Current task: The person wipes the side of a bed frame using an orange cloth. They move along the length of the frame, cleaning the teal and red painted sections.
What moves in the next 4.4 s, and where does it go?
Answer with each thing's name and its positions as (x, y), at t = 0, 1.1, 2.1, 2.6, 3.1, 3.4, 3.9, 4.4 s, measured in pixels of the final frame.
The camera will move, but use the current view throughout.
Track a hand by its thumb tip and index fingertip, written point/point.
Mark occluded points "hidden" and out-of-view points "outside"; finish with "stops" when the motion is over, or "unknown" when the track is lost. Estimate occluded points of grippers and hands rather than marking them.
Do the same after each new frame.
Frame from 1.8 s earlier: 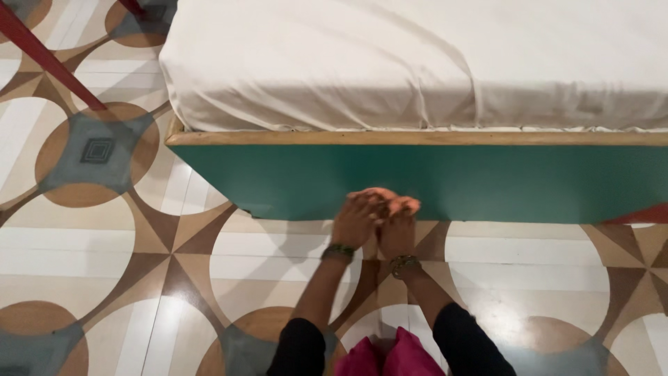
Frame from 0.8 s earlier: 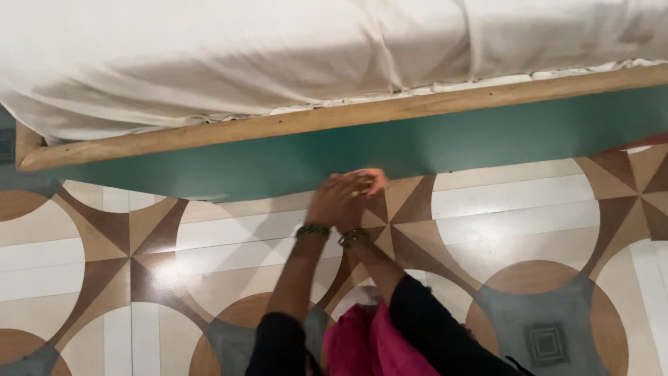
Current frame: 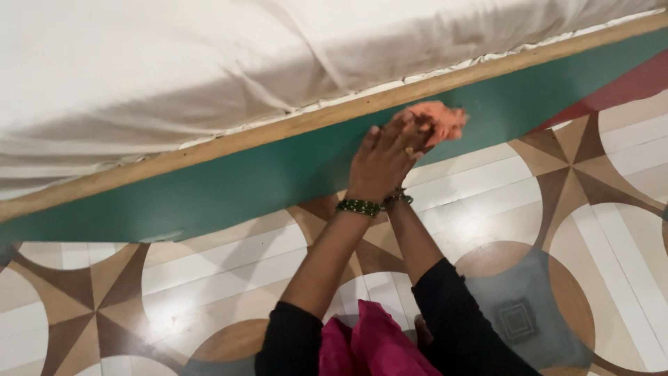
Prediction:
orange cloth: (437, 120) (457, 99) (355, 155) (464, 111) (424, 94) (411, 88) (362, 90) (396, 79)
left hand: (420, 152)/(419, 119) (448, 142)/(445, 101) (355, 188)/(343, 160) (398, 252)/(396, 220) (432, 307)/(433, 290) (458, 304)/(447, 294) (367, 122)/(349, 95) (402, 117)/(378, 90)
right hand: (368, 141)/(385, 124) (383, 126)/(398, 107) (318, 181)/(331, 156) (433, 131)/(465, 100) (403, 130)/(428, 93) (389, 129)/(411, 101) (359, 134)/(366, 115) (395, 112)/(396, 95)

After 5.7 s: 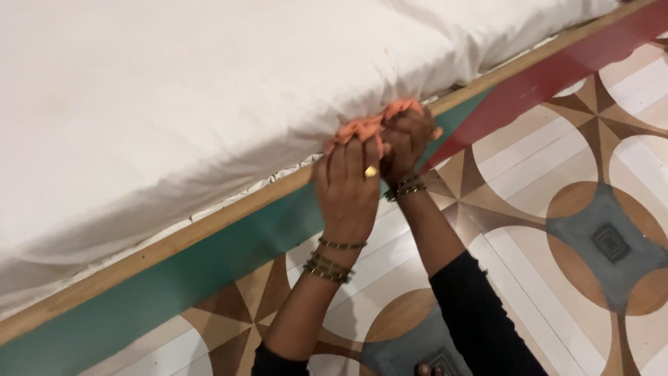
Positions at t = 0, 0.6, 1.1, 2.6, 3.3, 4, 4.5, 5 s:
orange cloth: (378, 123) (269, 163) (395, 109) (300, 207) (289, 171) (282, 178) (256, 209) (262, 200)
left hand: (367, 162)/(369, 136) (256, 195)/(251, 181) (384, 160)/(390, 129) (298, 228)/(285, 217) (287, 189)/(271, 175) (302, 196)/(259, 194) (263, 218)/(232, 218) (276, 211)/(240, 211)
right hand: (377, 138)/(386, 134) (264, 198)/(270, 172) (372, 139)/(402, 116) (305, 223)/(303, 212) (292, 190)/(300, 181) (292, 198)/(283, 181) (272, 220)/(259, 208) (284, 214)/(272, 199)

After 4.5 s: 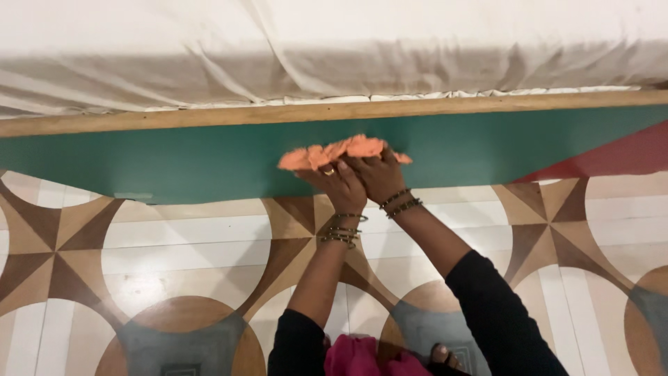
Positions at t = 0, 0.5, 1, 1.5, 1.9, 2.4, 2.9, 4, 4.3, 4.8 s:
orange cloth: (339, 151) (351, 145) (302, 144) (316, 139) (287, 146) (295, 147) (239, 136) (174, 168) (220, 168) (138, 151)
left hand: (344, 163)/(314, 149) (361, 163)/(327, 146) (311, 155)/(274, 145) (330, 170)/(309, 141) (305, 158)/(277, 135) (314, 170)/(283, 145) (262, 150)/(228, 133) (195, 177)/(179, 158) (238, 182)/(215, 164) (159, 164)/(130, 142)
right hand: (348, 170)/(342, 151) (364, 169)/(360, 148) (323, 162)/(314, 143) (336, 165)/(327, 144) (307, 164)/(301, 144) (315, 169)/(302, 151) (264, 159)/(253, 139) (205, 176)/(186, 165) (238, 190)/(225, 174) (182, 168)/(168, 151)

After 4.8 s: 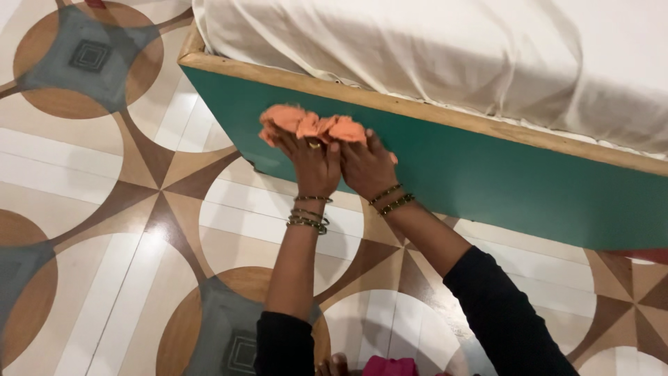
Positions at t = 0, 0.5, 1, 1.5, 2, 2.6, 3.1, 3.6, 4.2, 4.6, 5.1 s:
orange cloth: (315, 126) (361, 154) (259, 114) (322, 158) (244, 127) (281, 99) (259, 67) (329, 80) (367, 79) (535, 104) (516, 117)
left hand: (336, 145)/(313, 117) (377, 171)/(357, 143) (270, 127)/(233, 106) (331, 166)/(312, 144) (249, 136)/(226, 124) (299, 113)/(249, 92) (269, 94)/(234, 55) (348, 123)/(313, 72) (389, 112)/(361, 74) (533, 144)/(517, 106) (516, 147)/(520, 117)
right hand: (340, 154)/(336, 134) (376, 175)/(370, 157) (293, 139)/(279, 121) (345, 180)/(337, 163) (277, 150)/(261, 132) (319, 135)/(305, 116) (284, 107)/(275, 79) (340, 125)/(353, 90) (381, 117)/(381, 90) (531, 130)/(551, 106) (499, 149)/(525, 121)

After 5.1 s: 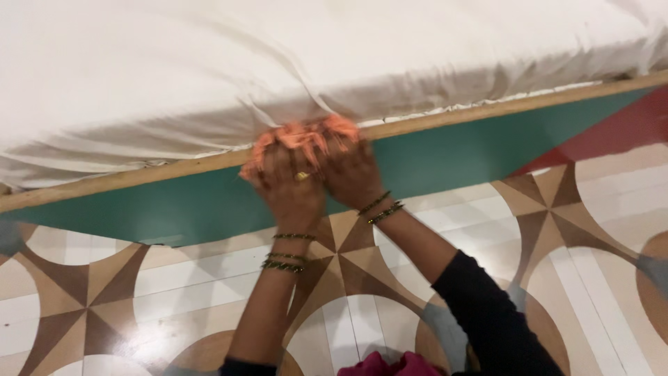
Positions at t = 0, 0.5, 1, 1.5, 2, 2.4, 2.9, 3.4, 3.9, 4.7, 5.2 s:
orange cloth: (305, 139) (409, 107) (366, 134) (510, 99) (342, 129) (442, 121) (380, 193) (406, 157) (401, 186) (448, 100) (441, 102)
left hand: (315, 164)/(299, 142) (402, 147)/(399, 119) (370, 158)/(357, 138) (476, 139)/(482, 122) (337, 151)/(333, 126) (423, 147)/(426, 134) (373, 212)/(368, 201) (402, 173)/(392, 157) (406, 208)/(390, 203) (464, 133)/(433, 99) (418, 141)/(418, 114)
right hand: (317, 165)/(316, 138) (409, 139)/(422, 105) (370, 160)/(375, 135) (491, 119)/(526, 95) (354, 158)/(354, 137) (428, 138)/(455, 116) (392, 205)/(386, 199) (412, 163)/(411, 148) (416, 198)/(403, 188) (449, 125)/(462, 96) (432, 126)/(453, 97)

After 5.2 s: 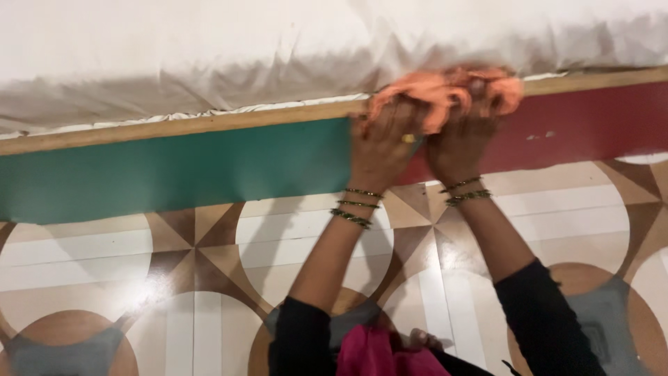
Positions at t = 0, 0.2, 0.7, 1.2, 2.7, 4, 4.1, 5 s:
orange cloth: (446, 94) (389, 105) (400, 168) (412, 142) (390, 191) (397, 171) (378, 153) (498, 102)
left hand: (416, 133)/(418, 105) (369, 132)/(371, 116) (393, 184)/(386, 167) (406, 157)/(402, 142) (379, 211)/(381, 198) (390, 186)/(388, 174) (376, 170)/(360, 148) (476, 137)/(485, 113)
right hand: (433, 120)/(459, 90) (389, 130)/(403, 104) (412, 182)/(409, 168) (415, 155)/(424, 141) (389, 208)/(395, 196) (385, 180)/(397, 164) (371, 169)/(383, 148) (471, 117)/(505, 101)

